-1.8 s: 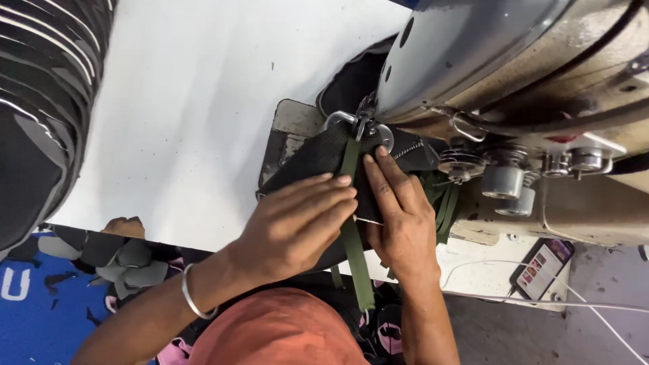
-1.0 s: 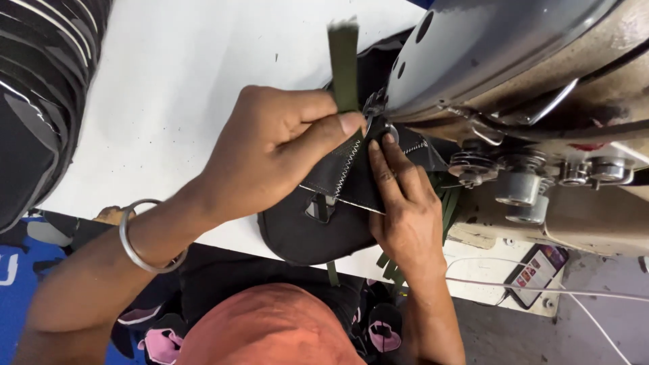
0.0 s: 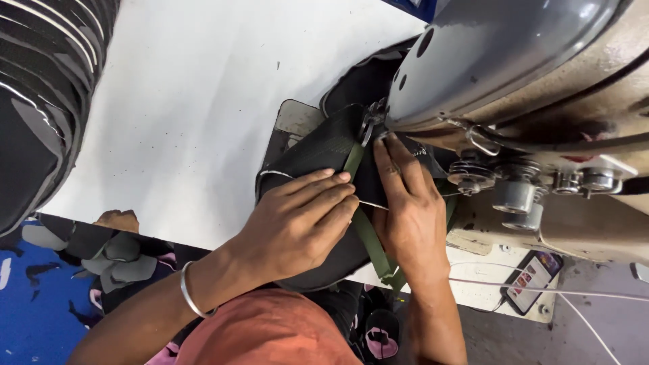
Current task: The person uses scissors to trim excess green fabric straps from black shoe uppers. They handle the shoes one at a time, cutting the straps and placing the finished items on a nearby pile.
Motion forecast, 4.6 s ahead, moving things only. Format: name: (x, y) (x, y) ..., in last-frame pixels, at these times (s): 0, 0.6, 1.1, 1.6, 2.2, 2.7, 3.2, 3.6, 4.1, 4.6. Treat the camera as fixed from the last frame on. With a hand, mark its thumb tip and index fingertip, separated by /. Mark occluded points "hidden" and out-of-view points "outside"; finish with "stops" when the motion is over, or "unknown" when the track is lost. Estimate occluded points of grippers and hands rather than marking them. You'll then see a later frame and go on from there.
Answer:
black shoe upper with green strap: (335, 162) (342, 169) (331, 168) (329, 167) (389, 198) (382, 186) (385, 185) (387, 182) (385, 174) (361, 61)
left hand: (347, 214)/(350, 197) (342, 184)/(345, 183) (338, 218)/(346, 200) (326, 228)/(335, 208) (361, 164)/(363, 134) (351, 149)/(351, 129) (353, 143)/(353, 125) (354, 146)/(354, 121) (353, 97)/(350, 53) (356, 153)/(353, 126)
right hand: (385, 196)/(380, 141) (395, 195)/(380, 136) (390, 218)/(414, 183) (348, 182)/(346, 173) (408, 160)/(413, 167) (403, 154)/(407, 143) (409, 150)/(406, 142) (409, 146)/(411, 135) (418, 190)/(456, 168) (443, 156)/(472, 148)

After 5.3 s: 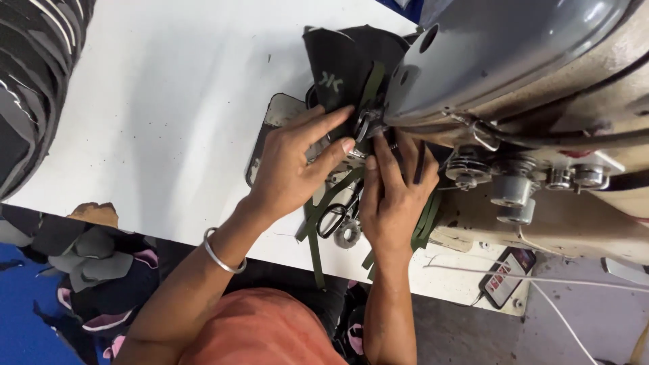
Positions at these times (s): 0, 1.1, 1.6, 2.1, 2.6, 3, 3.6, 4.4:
black shoe upper with green strap: (350, 76) (328, 78) stops
black shoe upper with green strap: hidden (381, 275) (204, 165) (211, 127) (148, 153) (170, 188) (177, 180) (182, 186)
black-handled metal scissors: (347, 211) (347, 211) (347, 211) (361, 213) (352, 257) (322, 278) (328, 212) (326, 281)
left hand: (352, 141)/(348, 108) (304, 282)/(314, 250) (123, 243)/(86, 223) (191, 196)/(184, 185) (209, 191)/(184, 180) (213, 213)/(212, 192) (226, 196)/(217, 185) (217, 207)/(207, 184)
right hand: (373, 160)/(378, 134) (401, 343)/(417, 319) (287, 257)/(283, 236) (345, 236)/(373, 208) (355, 269)/(352, 244) (317, 305)/(326, 267) (338, 239)/(344, 218) (328, 310)/(321, 280)

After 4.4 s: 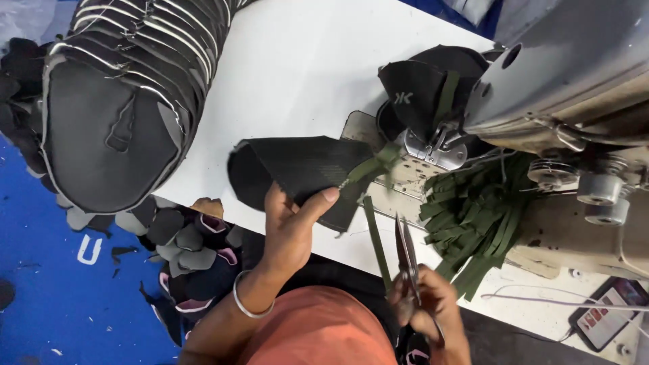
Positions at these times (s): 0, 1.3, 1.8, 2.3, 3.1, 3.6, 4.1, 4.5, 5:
black shoe upper with green strap: (302, 176) (344, 191) (353, 197) (369, 197) (356, 209) (370, 206) (359, 202) (369, 201) (344, 191)
black-handled metal scissors: (410, 276) (391, 273) (382, 277) (384, 279) (394, 297) (387, 292) (386, 292) (385, 288) (390, 303)
left hand: (332, 193)/(326, 173) (358, 212)/(357, 195) (359, 216)/(367, 198) (357, 217)/(368, 194) (359, 221)/(361, 187) (357, 219)/(366, 192) (349, 216)/(358, 189) (355, 216)/(370, 197) (346, 208)/(346, 176)
right hand: (408, 305)/(397, 280) (431, 308)/(368, 297) (422, 316)/(359, 293) (426, 322)/(361, 307) (435, 340)/(369, 309) (431, 336)/(362, 310) (426, 337)/(366, 305) (428, 331)/(363, 305) (439, 349)/(376, 312)

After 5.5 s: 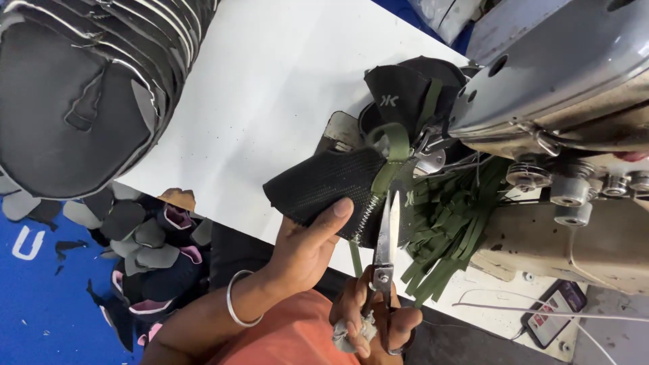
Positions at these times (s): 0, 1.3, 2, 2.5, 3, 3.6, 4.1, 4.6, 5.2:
black shoe upper with green strap: (340, 193) (343, 197) (341, 204) (343, 206) (297, 203) (300, 201) (320, 229) (317, 194) (335, 202)
black-handled metal scissors: (383, 276) (371, 273) (371, 273) (370, 276) (439, 263) (411, 221) (419, 220) (445, 257) (384, 281)
left hand: (344, 208)/(347, 180) (338, 211)/(346, 185) (343, 215)/(350, 193) (345, 219)/(354, 196) (341, 230)/(346, 227) (376, 242)/(378, 215) (305, 206)/(283, 205) (342, 206)/(353, 196) (347, 224)/(360, 202)
right hand: (424, 319)/(362, 298) (413, 319)/(347, 292) (403, 322)/(343, 294) (403, 326)/(340, 302) (388, 274)/(404, 248) (373, 240)/(382, 231) (381, 241)/(393, 222) (402, 267)/(405, 250) (413, 313)/(350, 301)

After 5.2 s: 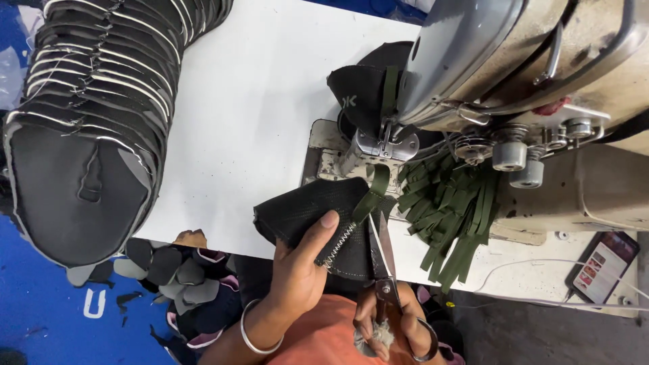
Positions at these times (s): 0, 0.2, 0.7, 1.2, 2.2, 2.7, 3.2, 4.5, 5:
black shoe upper with green strap: (319, 221) (318, 222) (329, 226) (330, 226) (286, 222) (290, 226) (279, 241) (302, 229) (287, 235)
black-handled metal scissors: (386, 288) (382, 286) (378, 287) (387, 288) (378, 296) (385, 290) (388, 284) (402, 226) (385, 222)
left hand: (338, 239)/(341, 216) (327, 221)/(335, 206) (340, 231)/(346, 221) (331, 226)/(338, 206) (304, 221)/(309, 209) (310, 225)/(314, 212) (303, 229)/(313, 220) (334, 247)/(318, 228) (351, 231)/(348, 227)
right hand: (419, 317)/(360, 313) (415, 318)/(353, 312) (409, 327)/(352, 299) (434, 316)/(368, 310) (431, 333)/(358, 341) (439, 317)/(363, 324) (452, 297)/(370, 314) (372, 251)/(377, 250) (364, 243)/(366, 237)

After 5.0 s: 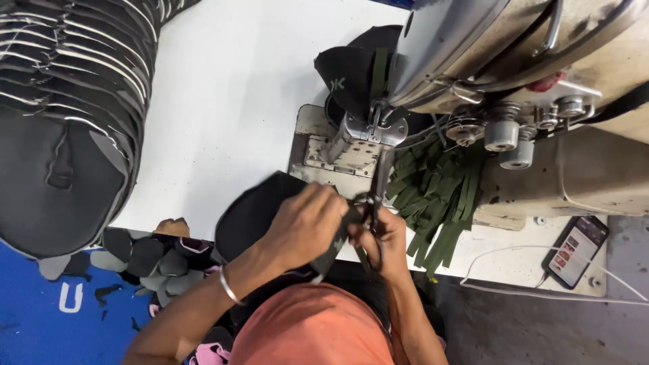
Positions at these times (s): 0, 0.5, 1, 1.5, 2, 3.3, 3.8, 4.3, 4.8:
black shoe upper with green strap: (274, 218) (268, 227) (275, 228) (280, 232) (301, 246) (248, 182) (242, 184) stops
black-handled metal scissors: (373, 205) (362, 259) (351, 249) (349, 244) (371, 202) (354, 207) (376, 257) (356, 237) (360, 236)
left hand: (339, 213)/(336, 209) (330, 199)/(328, 195) (329, 200)/(326, 198) (325, 197)/(320, 196) (300, 222)/(308, 209) (307, 189)/(304, 194) (301, 192)/(302, 186) (304, 200)/(305, 195) (303, 198)/(305, 195)
right hand: (352, 226)/(354, 220) (383, 278)/(348, 292) (374, 266)/(336, 279) (364, 263)/(342, 283) (343, 230)/(347, 207) (329, 222)/(337, 214) (399, 273)/(366, 272) (363, 251)/(347, 255) (364, 252)/(350, 252)

